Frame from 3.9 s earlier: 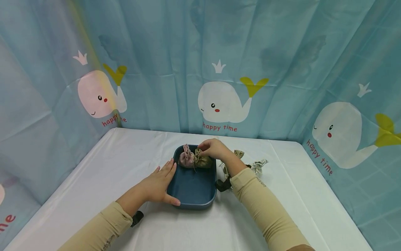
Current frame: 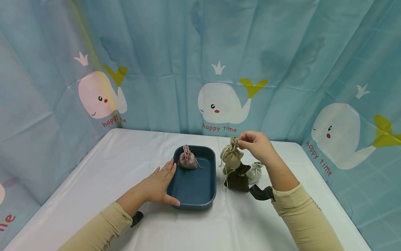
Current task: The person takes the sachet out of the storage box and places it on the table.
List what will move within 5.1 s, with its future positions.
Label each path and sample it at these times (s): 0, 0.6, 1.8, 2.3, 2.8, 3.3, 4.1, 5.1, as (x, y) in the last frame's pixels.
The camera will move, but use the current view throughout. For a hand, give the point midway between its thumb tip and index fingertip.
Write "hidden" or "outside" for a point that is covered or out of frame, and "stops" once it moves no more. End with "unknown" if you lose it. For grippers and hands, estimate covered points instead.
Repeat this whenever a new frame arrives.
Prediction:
khaki drawstring sachet: (232, 155) (250, 153) (275, 158) (277, 163) (273, 169) (270, 175) stops
right hand: (234, 143) (254, 141) (284, 145) (285, 150) (280, 158) (275, 164) (266, 168) (262, 154)

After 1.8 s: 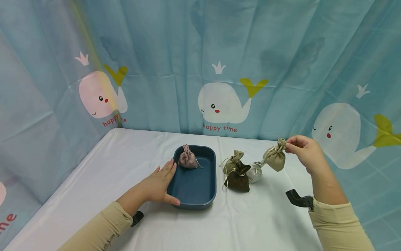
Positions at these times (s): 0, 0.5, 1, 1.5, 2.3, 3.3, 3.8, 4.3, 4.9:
khaki drawstring sachet: (275, 158) (277, 162) (273, 169) (270, 174) stops
right hand: (284, 144) (286, 150) (281, 158) (275, 164) (266, 168) (262, 154) (235, 147) (209, 148) (189, 155)

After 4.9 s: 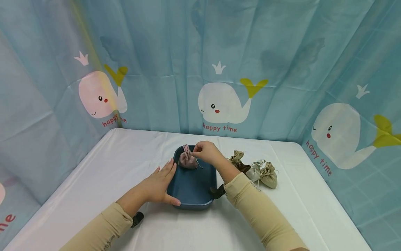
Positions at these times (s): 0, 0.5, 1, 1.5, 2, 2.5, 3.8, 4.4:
pink drawstring sachet: (188, 160) (188, 160) (188, 158) (189, 159) (188, 160) (190, 156) (234, 154) (257, 163)
right hand: (189, 156) (184, 157) (186, 157) (189, 154) (188, 153) (192, 149) (241, 146) (266, 154)

